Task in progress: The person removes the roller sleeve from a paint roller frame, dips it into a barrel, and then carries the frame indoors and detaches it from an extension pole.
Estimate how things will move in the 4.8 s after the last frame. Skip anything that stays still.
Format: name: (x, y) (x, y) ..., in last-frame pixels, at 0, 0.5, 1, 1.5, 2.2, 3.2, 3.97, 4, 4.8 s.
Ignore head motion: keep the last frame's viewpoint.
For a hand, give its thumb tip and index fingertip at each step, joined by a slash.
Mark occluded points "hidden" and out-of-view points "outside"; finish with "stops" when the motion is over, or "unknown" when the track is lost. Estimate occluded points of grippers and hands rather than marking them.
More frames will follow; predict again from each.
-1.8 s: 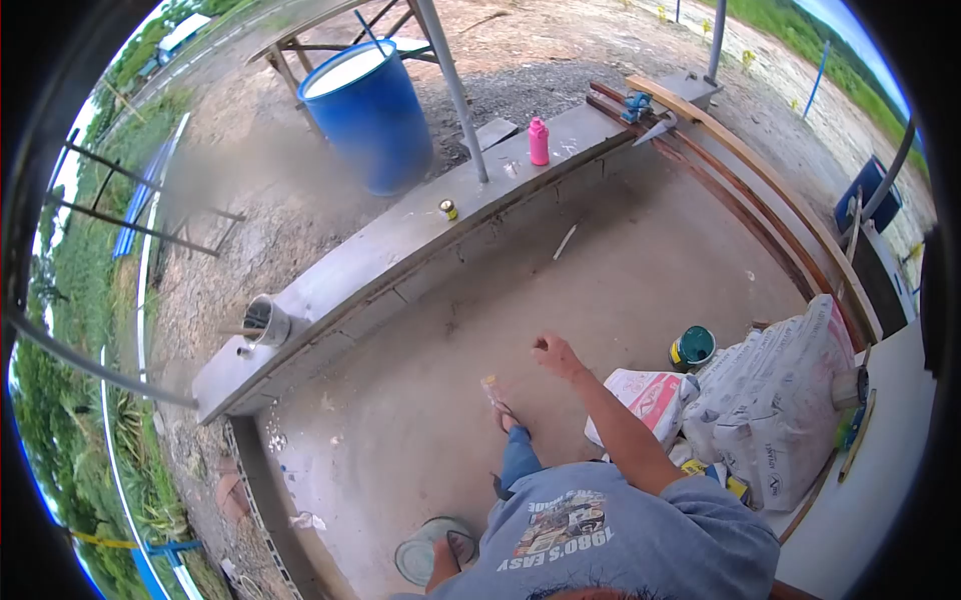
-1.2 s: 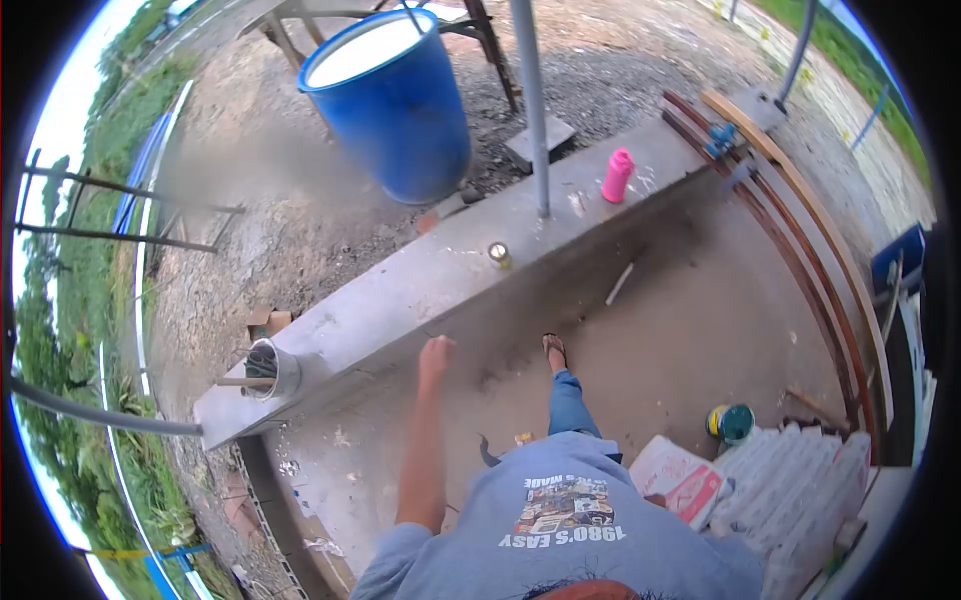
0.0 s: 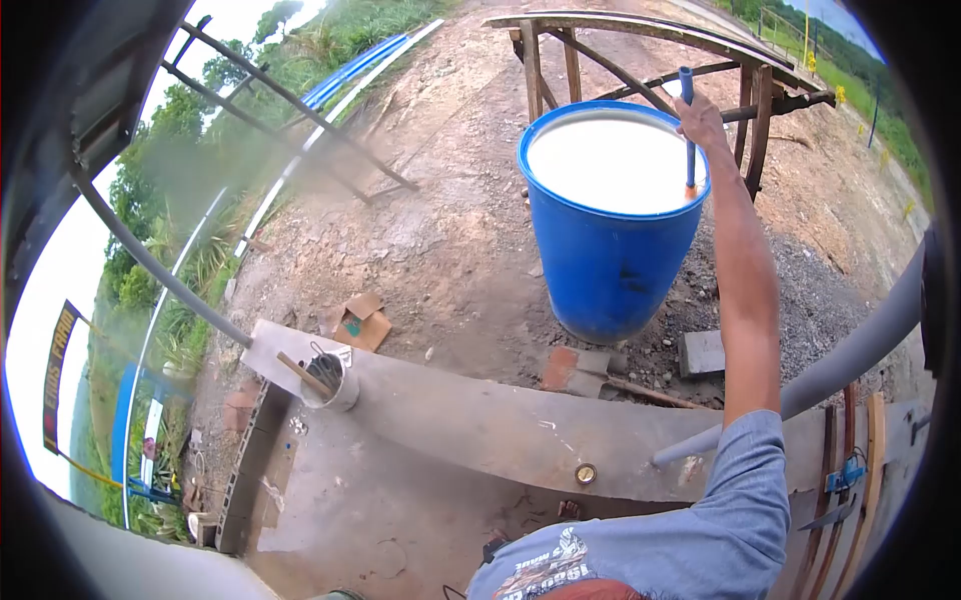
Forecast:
paint roller on blue extension pole: (689, 142) (721, 174) (703, 190) (729, 209) (688, 246) (697, 245) (699, 247) (699, 246) (697, 262)
left hand: (405, 578)/(410, 581) (421, 452)/(423, 450) (404, 519)/(407, 520) (405, 516)/(409, 517) (690, 261)/(679, 258) (693, 311)/(684, 284) (693, 309)/(689, 310) (693, 309)/(689, 311) (678, 314)/(670, 313)
right hand: (676, 96)/(681, 101) (740, 150)/(740, 152) (711, 164)/(705, 180) (771, 206)/(761, 226) (670, 304)/(681, 290) (711, 221)/(712, 223) (708, 224)/(706, 227) stops

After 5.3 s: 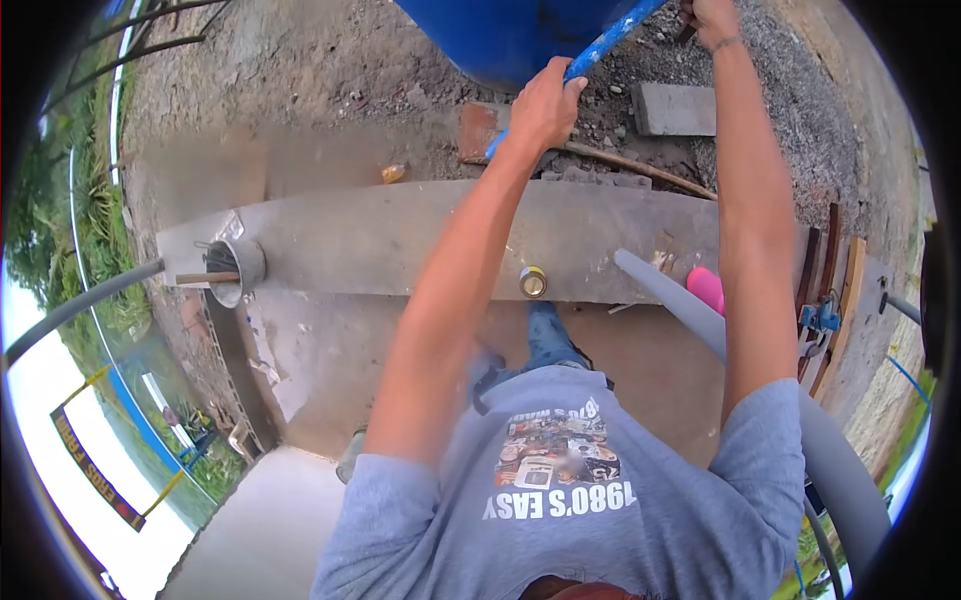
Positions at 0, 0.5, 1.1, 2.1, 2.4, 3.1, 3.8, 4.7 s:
paint roller on blue extension pole: (619, 30) (515, 123) outside outside (704, 4) (729, 7) hidden hidden
left hand: (583, 79)/(568, 67) (616, 46)/(598, 30) (582, 58)/(566, 42) (596, 58)/(591, 24) outside (558, 4)/outside (570, 20)/outside (572, 24)/outside
right hand: outside outside (639, 123)/(637, 125) (685, 111)/(677, 106) (695, 127)/(687, 121) (733, 166)/(740, 149) unknown

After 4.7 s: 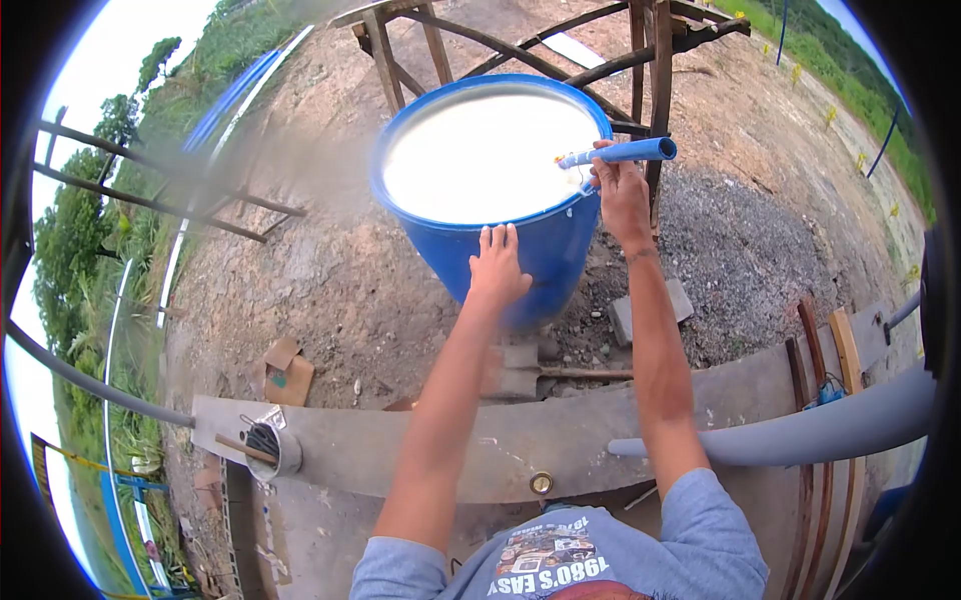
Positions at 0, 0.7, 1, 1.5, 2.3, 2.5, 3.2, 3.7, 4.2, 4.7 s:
paint roller on blue extension pole: (601, 154) (655, 150) (597, 218) stops
left hand: (526, 279)/(508, 226) (526, 280)/(507, 225) (527, 280)/(509, 225) (516, 281)/(510, 234) (628, 543)/(626, 535) (689, 552)/(692, 545) (783, 565)/(779, 563) (818, 576)/(817, 573) (820, 591)/(815, 589) unknown
right hand: (598, 159)/(599, 147) (693, 161)/(691, 149) (605, 213)/(617, 195) (619, 547)/(619, 545) outside outside outside outside unknown

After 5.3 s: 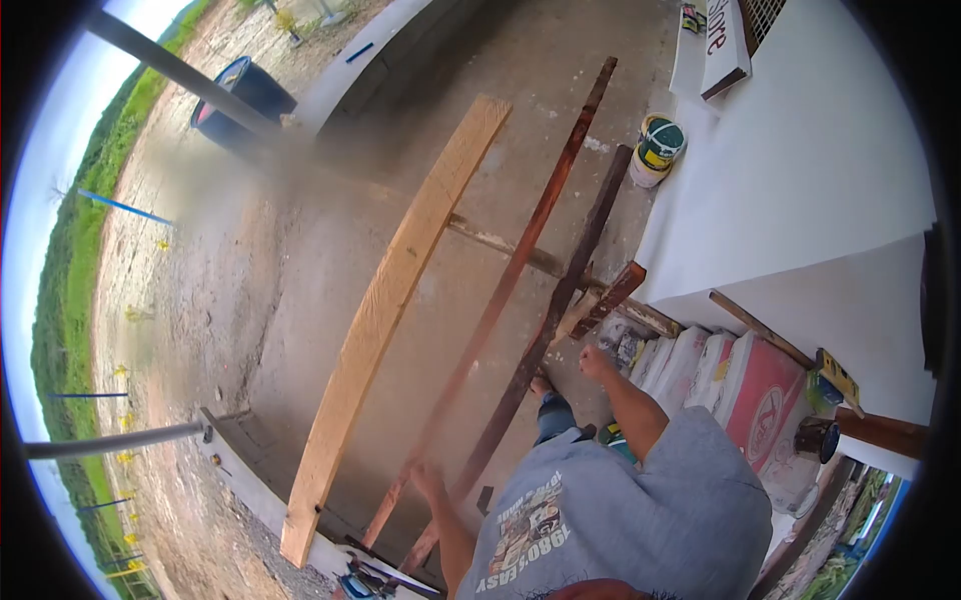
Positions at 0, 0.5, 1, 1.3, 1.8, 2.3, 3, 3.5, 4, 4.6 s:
left hand: (428, 459)/(426, 461) (472, 547)/(479, 542) outside outside outside outside outside outside outside outside
right hand: (583, 359)/(582, 358) (499, 425)/(496, 423) (514, 514)/(510, 513) (494, 538)/(493, 537) outside outside outside outside outside outside

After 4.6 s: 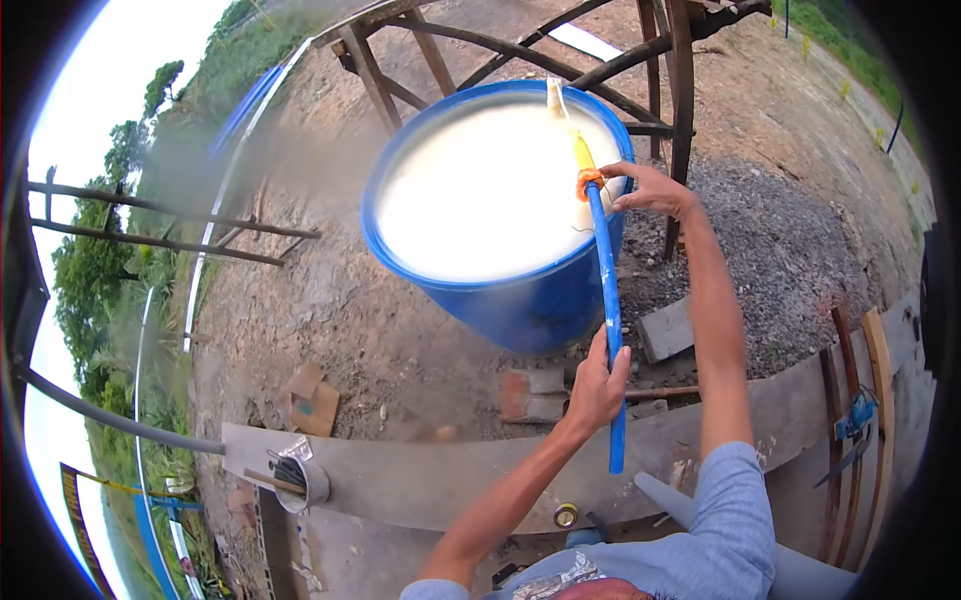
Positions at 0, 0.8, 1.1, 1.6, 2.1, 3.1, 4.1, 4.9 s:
paint roller on blue extension pole: (602, 240) (612, 222) (613, 213) (610, 216) (616, 223) (619, 205) (640, 261) (621, 253)
left hand: (626, 350)/(611, 322) (641, 342)/(618, 313) (629, 344)/(610, 315) (611, 345)/(596, 322) (620, 346)/(610, 317) (638, 367)/(621, 335) (619, 390)/(608, 355) (608, 391)/(594, 357)
right hand: (614, 214)/(603, 172) (598, 164)/(607, 150) (594, 156)/(591, 142) (657, 155)/(648, 132) (598, 230)/(581, 230) (576, 226)/(566, 208) (677, 274)/(674, 265) (648, 284)/(611, 286)

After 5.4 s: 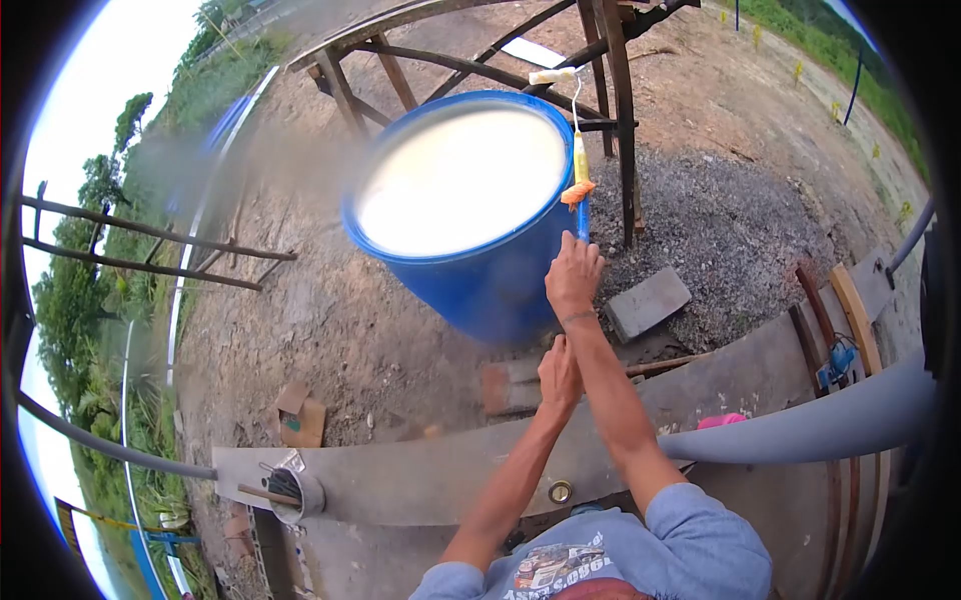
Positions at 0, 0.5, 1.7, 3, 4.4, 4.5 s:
paint roller on blue extension pole: (583, 222) (592, 238) (612, 234) (567, 243) (473, 364) (479, 362)
left hand: (584, 355)/(577, 333) (577, 350)/(569, 323) (618, 354)/(602, 323) (557, 358)/(543, 331) (486, 494)/(481, 484) (492, 495)/(488, 485)
right hand: (553, 258)/(568, 235) (540, 255)/(578, 236) (550, 277)/(560, 265) (674, 180)/(661, 193) (469, 282)/(470, 288) (463, 294)/(467, 303)

